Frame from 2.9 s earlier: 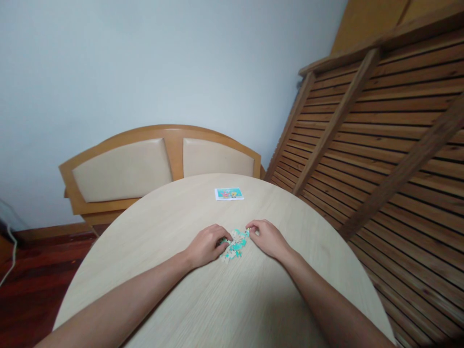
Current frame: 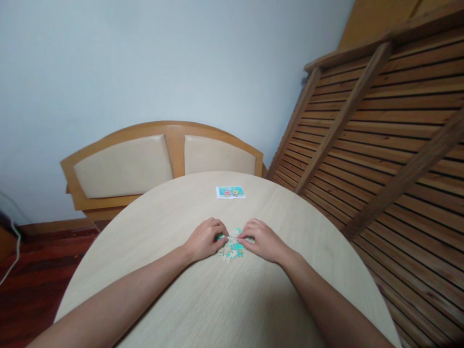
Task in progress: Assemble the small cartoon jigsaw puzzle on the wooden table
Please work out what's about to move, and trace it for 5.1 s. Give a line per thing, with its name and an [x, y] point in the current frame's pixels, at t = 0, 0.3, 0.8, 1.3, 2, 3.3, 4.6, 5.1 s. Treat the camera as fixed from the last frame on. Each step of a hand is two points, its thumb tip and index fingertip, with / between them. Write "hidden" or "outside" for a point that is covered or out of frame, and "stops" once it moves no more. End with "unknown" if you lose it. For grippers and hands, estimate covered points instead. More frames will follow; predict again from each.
left hand: [227, 239]/[229, 238] [229, 241]/[229, 239] [231, 241]/[231, 243] [221, 222]/[222, 224] [214, 222]/[216, 226] [223, 231]/[223, 234] [204, 228]/[207, 224] [216, 233]/[219, 232]
right hand: [238, 240]/[237, 242] [245, 226]/[242, 225] [246, 226]/[245, 227] [246, 244]/[246, 241] [251, 246]/[250, 242] [250, 246]/[249, 243] [247, 250]/[243, 247] [253, 246]/[253, 248]

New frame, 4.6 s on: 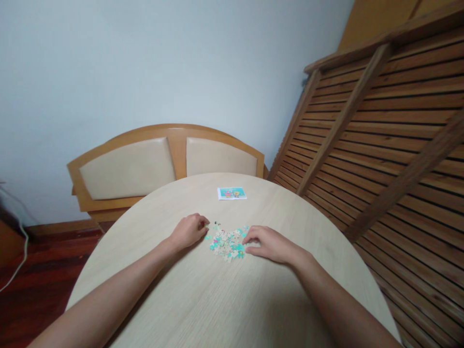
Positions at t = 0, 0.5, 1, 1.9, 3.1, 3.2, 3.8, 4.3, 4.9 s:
left hand: [206, 228]/[208, 224] [217, 234]/[220, 232] [215, 229]/[217, 231] [223, 238]/[228, 237] [220, 229]/[220, 230] [223, 233]/[224, 233] [226, 236]/[226, 239] [223, 229]/[223, 231] [230, 238]/[232, 233]
right hand: [247, 250]/[243, 247] [252, 246]/[252, 248] [242, 241]/[239, 237] [241, 240]/[240, 240] [253, 224]/[252, 230] [254, 224]/[253, 229] [248, 228]/[248, 229] [240, 237]/[240, 235] [245, 230]/[245, 232]

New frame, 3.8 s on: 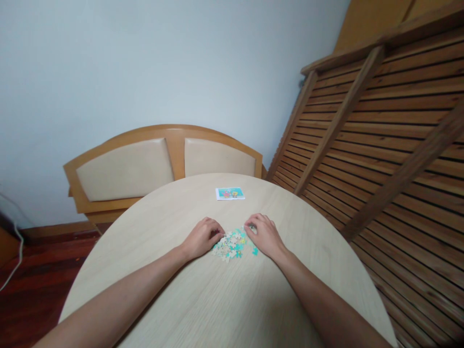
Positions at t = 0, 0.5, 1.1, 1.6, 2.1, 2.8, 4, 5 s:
left hand: [224, 235]/[224, 238] [222, 228]/[221, 230] [228, 237]/[230, 232] [228, 239]/[231, 237] [228, 241]/[234, 239] [229, 241]/[234, 242] [228, 242]/[229, 238] [221, 243]/[224, 236]
right hand: [246, 226]/[246, 228] [238, 235]/[238, 234] [243, 229]/[243, 231] [236, 236]/[229, 231] [239, 238]/[240, 240] [241, 234]/[234, 234] [232, 239]/[233, 240] [235, 247]/[238, 244]

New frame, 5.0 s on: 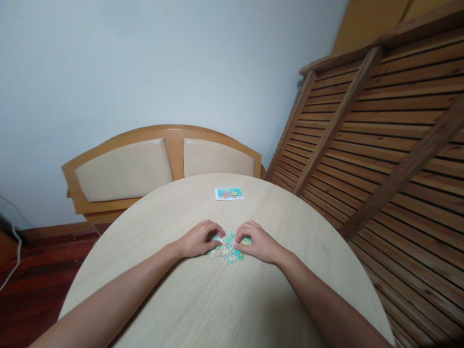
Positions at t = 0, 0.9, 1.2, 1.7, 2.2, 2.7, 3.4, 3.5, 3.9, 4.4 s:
left hand: [220, 243]/[223, 236] [221, 233]/[222, 228] [223, 237]/[223, 237] [214, 253]/[218, 248] [218, 255]/[221, 252] [215, 257]/[222, 246] [212, 255]/[216, 251] [212, 254]/[217, 251] [217, 257]/[222, 256] [220, 247]/[220, 249]
right hand: [234, 248]/[237, 244] [239, 242]/[239, 244] [236, 249]/[237, 245] [238, 239]/[240, 243] [229, 255]/[228, 251] [231, 244]/[233, 246] [231, 249]/[231, 247] [227, 258]/[226, 251] [227, 253]/[228, 255] [231, 246]/[235, 248]

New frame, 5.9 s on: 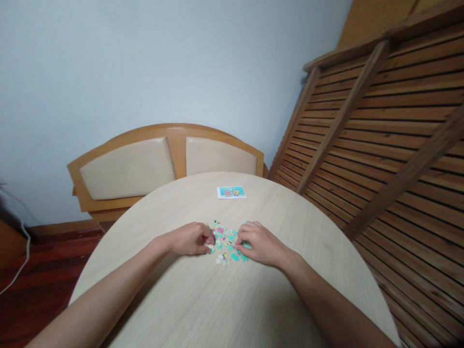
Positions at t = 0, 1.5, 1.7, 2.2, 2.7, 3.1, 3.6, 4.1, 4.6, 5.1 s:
left hand: [210, 251]/[212, 249] [213, 250]/[216, 253] [215, 249]/[216, 253] [214, 245]/[214, 248] [215, 254]/[214, 251] [219, 257]/[218, 250] [220, 266]/[224, 259] [223, 262]/[222, 262] [218, 253]/[217, 258] [214, 254]/[225, 230]
right hand: [236, 247]/[239, 249] [227, 264]/[226, 256] [227, 264]/[227, 256] [228, 254]/[228, 253] [242, 235]/[242, 237] [230, 258]/[228, 253] [229, 254]/[229, 255] [229, 254]/[227, 251] [229, 266]/[226, 259] [229, 262]/[230, 264]

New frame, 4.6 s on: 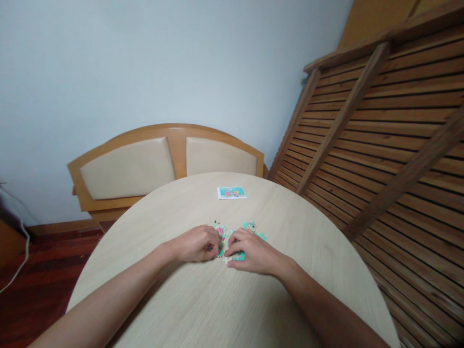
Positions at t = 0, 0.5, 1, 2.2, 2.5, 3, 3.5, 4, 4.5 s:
pile of small jigsaw pieces: [226, 243] [226, 243] [230, 243] [221, 240] [228, 226] [237, 221] [238, 225] [231, 222] [236, 221]
left hand: [217, 254]/[217, 259] [214, 255]/[224, 231] [220, 250]/[223, 226] [213, 222]/[216, 210] [220, 236]/[221, 215] [227, 235]/[225, 216] [233, 240]/[232, 216] [233, 224]/[225, 209] [236, 228]/[229, 211]
right hand: [228, 266]/[225, 260] [229, 263]/[229, 265] [239, 249]/[245, 220] [207, 264]/[212, 233] [219, 234]/[227, 214] [239, 255]/[237, 227] [233, 238]/[241, 211] [232, 222]/[231, 213] [243, 212]/[246, 204]

